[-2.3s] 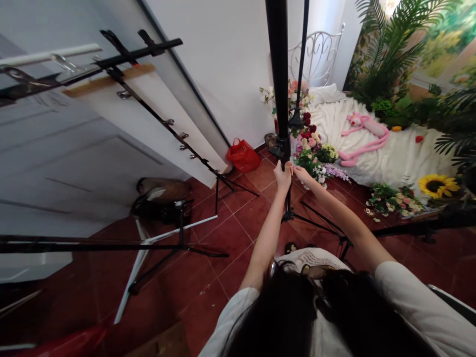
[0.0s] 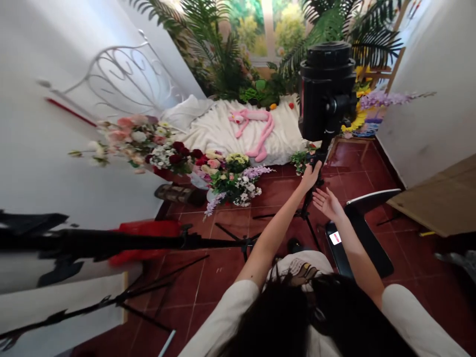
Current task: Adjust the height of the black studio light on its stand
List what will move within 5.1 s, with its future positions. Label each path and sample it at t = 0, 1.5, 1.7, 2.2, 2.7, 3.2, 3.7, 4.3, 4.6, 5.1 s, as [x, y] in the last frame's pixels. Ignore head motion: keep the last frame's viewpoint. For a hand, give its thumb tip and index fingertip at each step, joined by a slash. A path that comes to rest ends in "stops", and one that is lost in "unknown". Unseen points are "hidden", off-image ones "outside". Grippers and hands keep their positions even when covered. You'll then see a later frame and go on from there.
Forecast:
black cylindrical studio light on stand: [326, 94] [325, 94] [325, 95] [346, 84] [338, 44] [333, 50] stops
left hand: [322, 158]/[322, 166] [322, 161]/[321, 170] [323, 162]/[322, 168] [321, 161]/[321, 164] [339, 157]/[327, 165] [335, 161]/[322, 165] stops
right hand: [323, 188]/[317, 189] [321, 171]/[332, 165] [310, 163]/[321, 147] [311, 149]/[319, 141] [313, 132]/[321, 123] [322, 172]/[333, 171] [316, 177]/[327, 190] [323, 177]/[325, 192] [317, 180]/[328, 189] [315, 178]/[324, 190]

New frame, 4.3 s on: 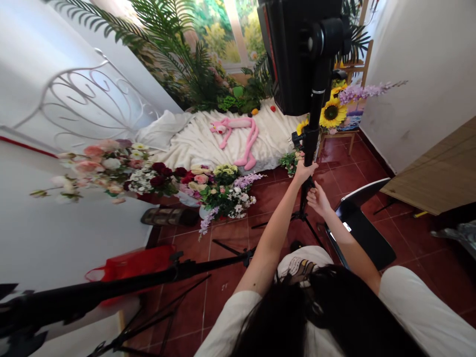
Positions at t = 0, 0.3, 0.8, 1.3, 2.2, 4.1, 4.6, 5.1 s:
black light stand with dome reflector lamp: [86, 296] [86, 296] [86, 296] [86, 296] [86, 296] outside outside outside
left hand: [320, 163]/[311, 169] [319, 164]/[312, 170] [320, 164]/[312, 171] [318, 163]/[312, 169] [172, 291]/[180, 287] [133, 279]/[165, 263] [131, 284]/[167, 264] [134, 280]/[169, 260]
right hand: [313, 179]/[317, 193] [307, 183]/[320, 190] [305, 181]/[316, 191] [308, 178]/[317, 192] [263, 218]/[277, 218] unknown

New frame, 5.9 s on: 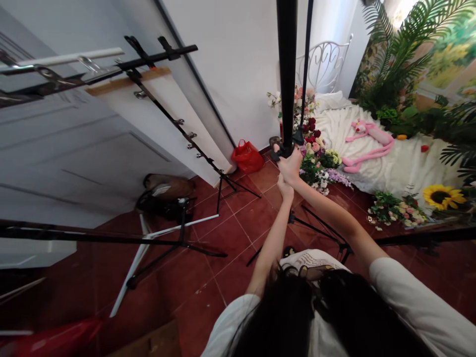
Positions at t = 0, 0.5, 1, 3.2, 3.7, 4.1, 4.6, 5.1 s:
black light stand with dome reflector lamp: [288, 84] [288, 120] [288, 116] [289, 116] [287, 114] [292, 152] stops
right hand: [266, 147]/[275, 141] [272, 171]/[282, 164] [281, 181]/[285, 168] [293, 168]/[293, 174] [298, 179]/[300, 182] [350, 217]/[350, 217] [399, 258]/[396, 255] [413, 257]/[410, 256]

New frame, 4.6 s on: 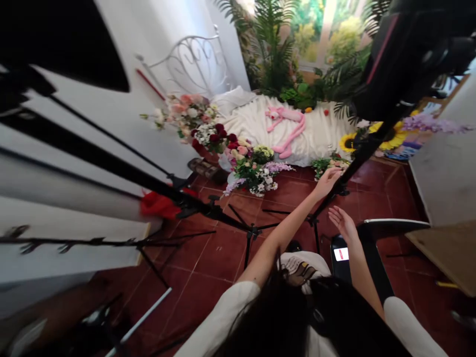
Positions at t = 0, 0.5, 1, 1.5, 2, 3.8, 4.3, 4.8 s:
black cylindrical studio light on stand: [413, 55] [397, 65] [397, 63] [396, 63] [397, 64] [366, 109] [366, 107] [371, 107]
left hand: [340, 172]/[339, 172] [349, 167]/[350, 179] stops
right hand: [337, 209]/[335, 208] [344, 202]/[341, 203] [347, 190]/[345, 201] [341, 189]/[347, 200] [357, 161]/[373, 157] [342, 169]/[348, 165] [340, 168]/[348, 164] [343, 197]/[348, 196]

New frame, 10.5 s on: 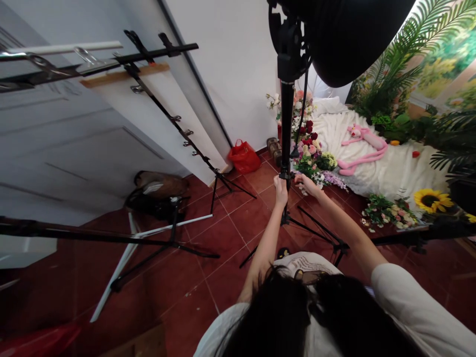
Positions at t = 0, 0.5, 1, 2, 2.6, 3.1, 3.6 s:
black light stand with dome reflector lamp: [286, 117] [286, 117] [290, 80] [287, 76] [288, 79] [289, 80] [288, 82]
left hand: [282, 177]/[286, 175] [270, 177]/[285, 173] [281, 177]/[283, 176] [286, 167]/[289, 180] stops
right hand: [294, 176]/[297, 180] [271, 177]/[275, 166] [268, 164]/[272, 153] [295, 180]/[291, 176] [284, 170]/[290, 171] [283, 169]/[287, 174] [287, 164]/[291, 170]

